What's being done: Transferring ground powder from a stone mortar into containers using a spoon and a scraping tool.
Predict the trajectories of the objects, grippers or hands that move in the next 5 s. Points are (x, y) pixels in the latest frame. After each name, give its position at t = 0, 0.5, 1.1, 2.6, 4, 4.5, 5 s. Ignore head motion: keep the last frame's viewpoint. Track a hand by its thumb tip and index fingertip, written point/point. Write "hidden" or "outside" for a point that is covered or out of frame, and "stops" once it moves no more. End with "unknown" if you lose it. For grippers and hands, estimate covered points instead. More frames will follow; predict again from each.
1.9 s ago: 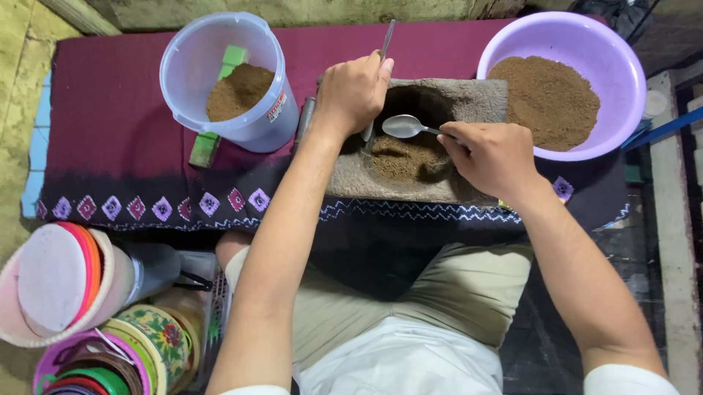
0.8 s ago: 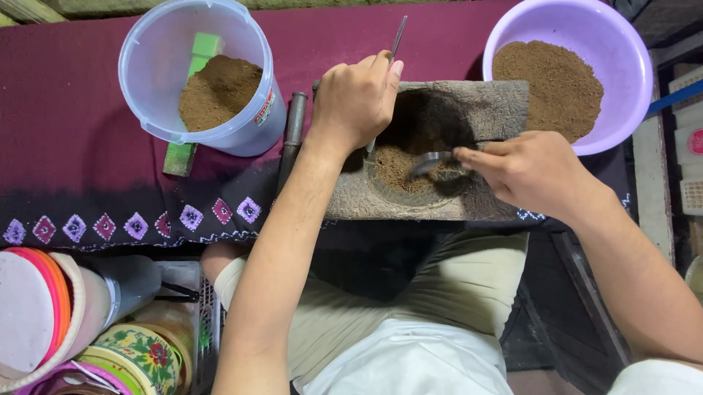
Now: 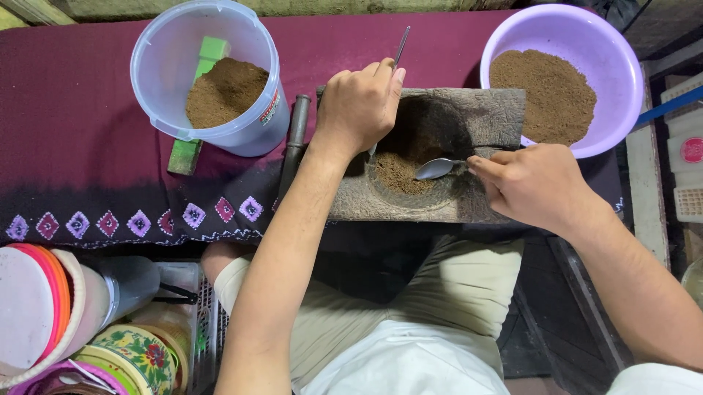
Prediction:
metal spoon: (451, 165) (434, 178) (446, 182) outside (384, 48) (379, 53) (377, 52)
metal scraping spoon: (390, 86) (390, 84) (392, 83) (393, 89) (411, 196) (418, 194) (427, 190)
left hand: (400, 74)/(389, 88) (401, 72)/(391, 84) (406, 73)/(393, 64) (405, 77)/(390, 88) (400, 202)/(428, 194) (411, 191)/(438, 175) (439, 178)/(436, 178)
right hand: (491, 171)/(474, 162) (470, 179)/(473, 191) (466, 186)/(459, 178) outside (400, 44)/(405, 53) (396, 45)/(395, 39) (391, 46)/(397, 42)

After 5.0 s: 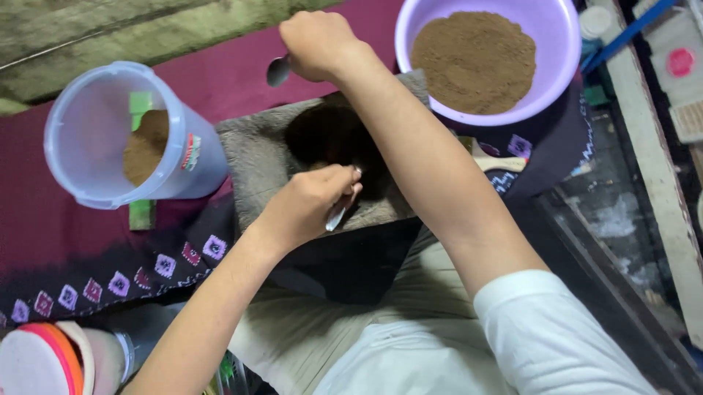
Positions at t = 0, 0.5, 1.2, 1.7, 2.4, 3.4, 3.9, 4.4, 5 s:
metal scraping spoon: (345, 202) (326, 185) (333, 191) (329, 196) (324, 187) (328, 211) (325, 203) (316, 190) (318, 196)
left hand: (355, 186)/(352, 187) (335, 168)/(338, 161) (350, 180)/(352, 168) (342, 189)/(349, 178) (336, 175)/(328, 181) (330, 213)/(322, 213) (302, 210)/(319, 206) (296, 205)/(315, 201) (295, 214)/(311, 200)
right hand: (296, 54)/(302, 48) (293, 56)/(307, 57) (306, 52)/(308, 56) (315, 50)/(309, 56) (313, 50)/(308, 57) (311, 53)/(308, 58) (314, 52)/(307, 59) (313, 55)/(310, 61) (311, 57)/(312, 64)

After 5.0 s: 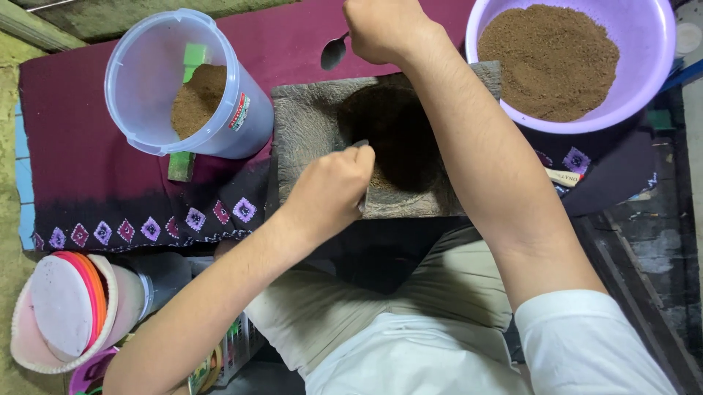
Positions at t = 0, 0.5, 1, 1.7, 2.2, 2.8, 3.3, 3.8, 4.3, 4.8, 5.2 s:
metal scraping spoon: (362, 176) (362, 176) (359, 173) (371, 199) (387, 207) (377, 197) (375, 197) (365, 181) (366, 185) (374, 199) (366, 184)
left hand: (336, 190)/(356, 178) (346, 177)/(357, 179) (346, 161)/(352, 176) (344, 210)/(364, 205) (358, 212)/(376, 207) (366, 201)/(375, 198) (362, 200)/(372, 202) (341, 187)/(359, 196) (369, 176)/(356, 187) (378, 189)/(364, 204) (370, 173)/(360, 189)
right hand: (376, 29)/(377, 37) (381, 29)/(375, 32) (374, 29)/(372, 32) (362, 33)/(369, 33) (360, 32)/(370, 32) (357, 37)/(370, 38) stops

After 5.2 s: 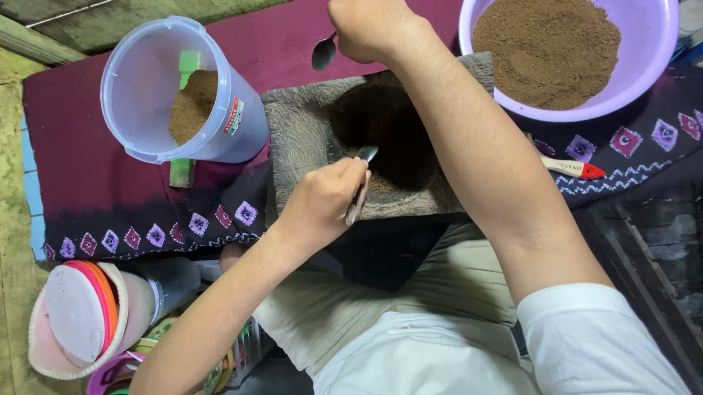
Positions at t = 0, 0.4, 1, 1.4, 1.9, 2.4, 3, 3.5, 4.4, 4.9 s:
metal scraping spoon: (359, 184) (366, 182) (371, 192) (368, 187) (367, 182) (360, 194) (371, 201) (371, 202) (362, 180) (378, 192)
left hand: (363, 173)/(353, 190) (377, 171)/(374, 173) (380, 187)/(362, 196) (379, 183)/(375, 182) (382, 174)/(375, 184) (362, 188)/(357, 199) (350, 204)/(359, 209) (358, 207)/(366, 207) (347, 175)/(354, 188) (372, 180)/(373, 187)
right hand: (344, 36)/(361, 38) (350, 33)/(362, 36) (346, 37)/(364, 38) (341, 36)/(360, 35) (358, 34)/(346, 31) (355, 33)/(347, 35) (349, 33)/(358, 35) (344, 36)/(364, 39) (357, 32)/(364, 41) (353, 30)/(359, 37)

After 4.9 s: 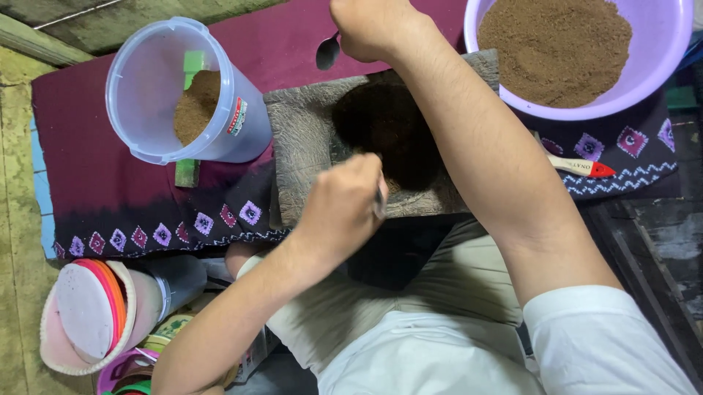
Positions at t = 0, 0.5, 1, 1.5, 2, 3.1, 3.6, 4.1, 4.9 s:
metal spoon: (335, 41) (334, 41) (333, 41) (334, 41) (334, 42) hidden hidden hidden (397, 156)
metal scraping spoon: (379, 192) (388, 210) (382, 208) (372, 160) (377, 176) (365, 184) (324, 99) (318, 100) (320, 111)
left hand: (373, 180)/(374, 187) (381, 203)/(375, 216) (362, 209)/(374, 210) (381, 140)/(380, 142) (387, 160)/(383, 165) (380, 176)/(369, 185) (325, 64)/(324, 58) (317, 70)/(318, 76) (321, 71)/(317, 82)

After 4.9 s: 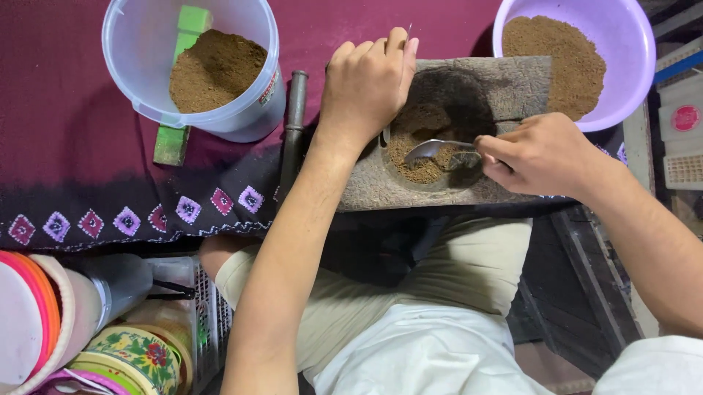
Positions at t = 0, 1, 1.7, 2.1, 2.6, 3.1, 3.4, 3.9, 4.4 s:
metal spoon: (448, 145) (462, 165) (453, 182) (452, 181) (462, 177) (638, 52) (664, 48) (483, 131) (436, 138)
metal scraping spoon: (398, 86) (401, 90) (402, 94) (403, 94) (404, 99) (401, 103) (402, 99) (400, 90) (395, 79)
left hand: (414, 43)/(400, 55) (420, 49)/(406, 51) (425, 52)/(403, 62) (426, 53)/(403, 64) (430, 57)/(408, 61) (422, 54)/(406, 60) (422, 49)/(406, 54) (415, 44)/(405, 56) (409, 41)/(399, 29)
right hand: (486, 153)/(494, 155) (491, 167)/(488, 175) (470, 186)/(470, 183) (474, 185)/(469, 176) (495, 186)/(480, 177) (676, 70)/(662, 63) (693, 55)/(684, 85) (515, 137)/(523, 132) (470, 154)/(474, 154)

